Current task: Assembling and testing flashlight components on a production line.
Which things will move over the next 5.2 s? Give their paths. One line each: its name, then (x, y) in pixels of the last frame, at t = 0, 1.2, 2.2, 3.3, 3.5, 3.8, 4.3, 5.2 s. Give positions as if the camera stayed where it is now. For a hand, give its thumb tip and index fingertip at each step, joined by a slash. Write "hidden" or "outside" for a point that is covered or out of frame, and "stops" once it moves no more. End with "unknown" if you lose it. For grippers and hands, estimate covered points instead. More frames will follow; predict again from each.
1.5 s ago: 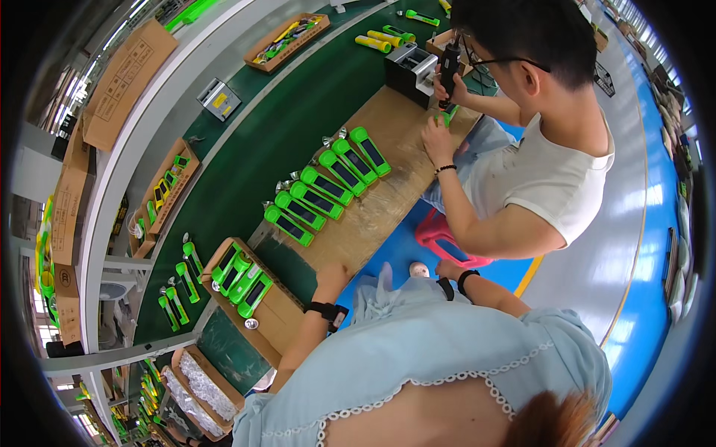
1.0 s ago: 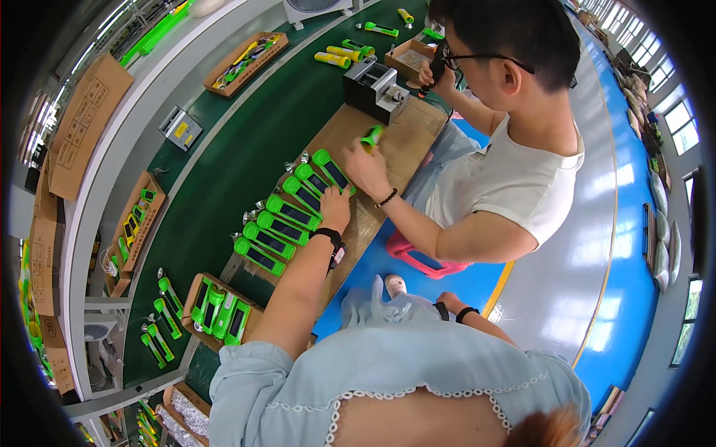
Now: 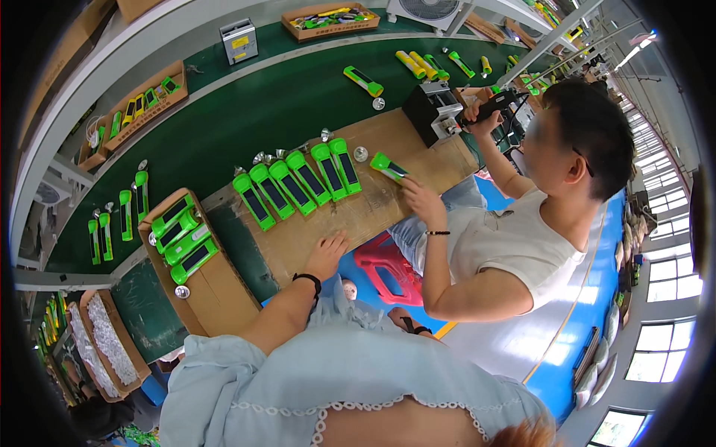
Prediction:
left hand: (337, 258)/(348, 241) (274, 257)/(266, 253) stops
right hand: (388, 318)/(389, 320) (346, 178)/(363, 166) (340, 173)/(355, 158) (314, 256)/(325, 268) stops

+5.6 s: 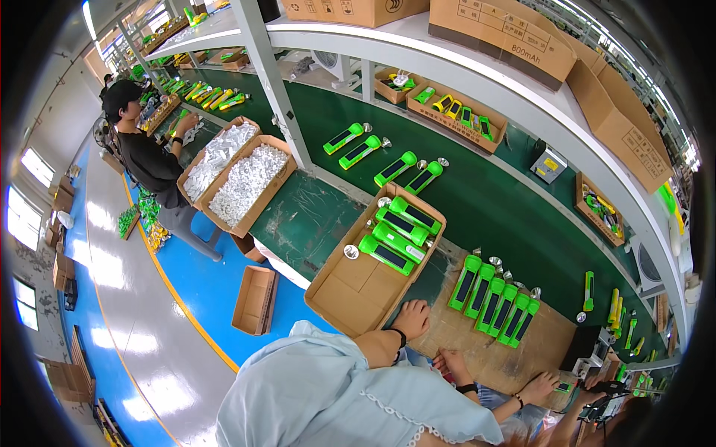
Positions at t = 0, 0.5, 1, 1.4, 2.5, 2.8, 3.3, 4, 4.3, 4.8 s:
left hand: (427, 319)/(426, 312) (427, 319)/(427, 312) (427, 319)/(427, 311) (427, 319)/(427, 311) (422, 318)/(421, 311) (421, 317)/(421, 310) (424, 319)/(424, 311) (421, 314)/(420, 309) (417, 313)/(416, 309) (416, 310)/(413, 307)
right hand: (442, 347)/(436, 361) (442, 347)/(436, 361) (442, 347)/(437, 362) (442, 347)/(436, 361) (436, 347)/(429, 360) (437, 347)/(430, 359) (439, 347)/(432, 359) (421, 380)/(416, 384) (409, 419)/(402, 423) (398, 428)/(392, 428)

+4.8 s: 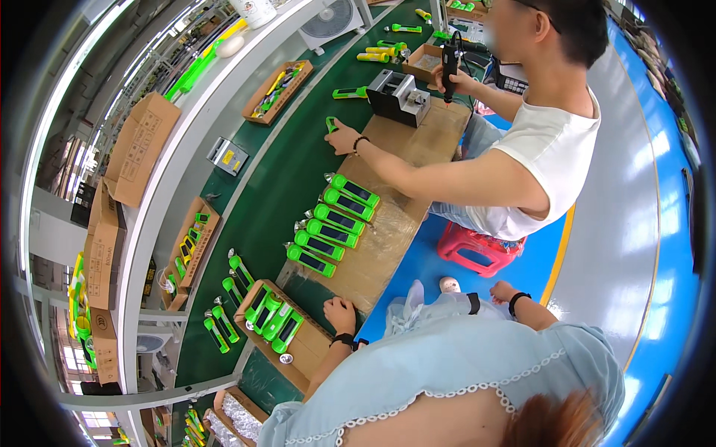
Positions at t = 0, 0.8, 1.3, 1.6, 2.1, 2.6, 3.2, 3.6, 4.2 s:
right hand: (491, 291)/(491, 297) (460, 285)/(466, 288) (464, 288)/(471, 292) (469, 291)/(469, 289) (464, 285)/(470, 289) (464, 286)/(470, 289) stops

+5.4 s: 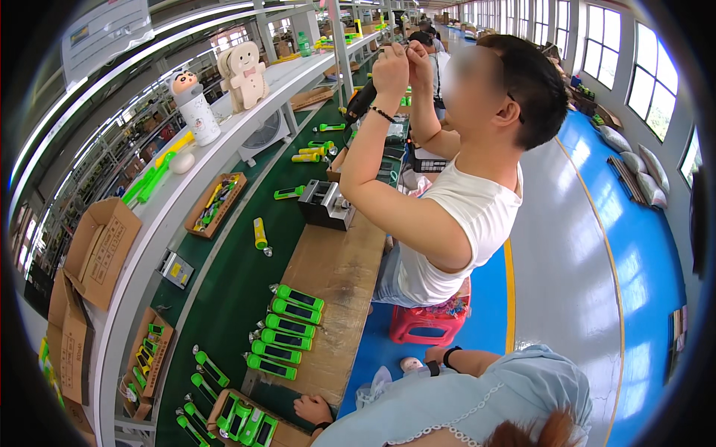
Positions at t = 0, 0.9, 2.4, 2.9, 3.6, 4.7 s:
left hand: (312, 398)/(310, 401) (312, 398)/(310, 400) (313, 398)/(309, 400) (313, 399)/(310, 401) (313, 398)/(310, 401) (254, 370)/(248, 373)
right hand: (423, 362)/(431, 365) (423, 361)/(431, 362) (420, 363)/(430, 363) (422, 361)/(429, 362) (421, 363)/(430, 361) (447, 352)/(450, 353)

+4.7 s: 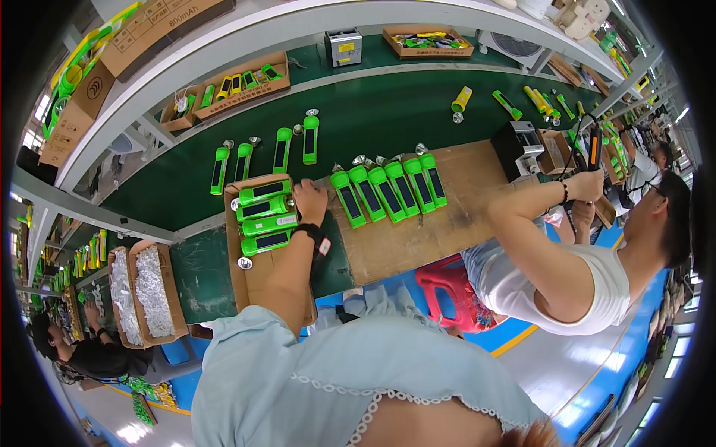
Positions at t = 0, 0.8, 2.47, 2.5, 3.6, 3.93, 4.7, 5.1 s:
green solar flashlight: (310, 140) (298, 143) (331, 204) (318, 210) stops
green solar flashlight: (282, 151) (277, 150) (313, 207) (300, 215) stops
green solar flashlight: (243, 163) (243, 163) (243, 163) (243, 163) (233, 164) (232, 152) (342, 203) (379, 201)
green solar flashlight: (219, 170) (219, 170) (219, 170) (219, 170) (215, 169) (220, 155) (315, 203) (348, 201)
left hand: (320, 187)/(311, 184) (307, 169)/(285, 170) (336, 233)/(310, 232) (336, 233)/(310, 231) (255, 184)/(236, 186) (262, 167)/(247, 168) (346, 219)/(325, 215) (373, 217)/(351, 214)
right hand: (439, 332)/(438, 335) (442, 331)/(444, 336) (435, 317)/(435, 320) (435, 316)/(435, 319) (461, 244)/(462, 248) (522, 201)/(523, 205) (437, 321)/(436, 323) (438, 315)/(435, 319)

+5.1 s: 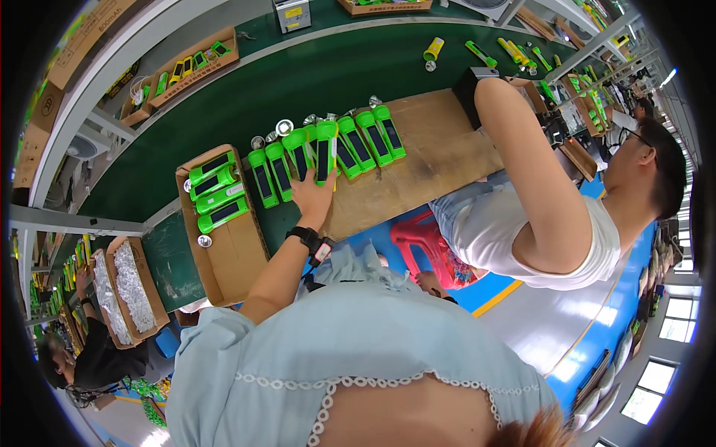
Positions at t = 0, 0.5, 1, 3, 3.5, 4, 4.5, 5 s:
green solar flashlight: (326, 152) (375, 187) (370, 194) (411, 123) (401, 123) (396, 123) (390, 123) (407, 127)
green solar flashlight: (300, 156) (347, 180) (353, 190) (373, 119) stops
left hand: (333, 174)/(312, 173) (369, 214)/(354, 202) (362, 230)/(360, 213) (330, 219)/(327, 215) stops
right hand: (415, 275)/(413, 279) (360, 200)/(369, 193) (362, 202)/(368, 194) (411, 129)/(429, 127) (408, 134)/(412, 131) (403, 134)/(408, 129) (397, 131)/(407, 130) (409, 134)/(426, 135)

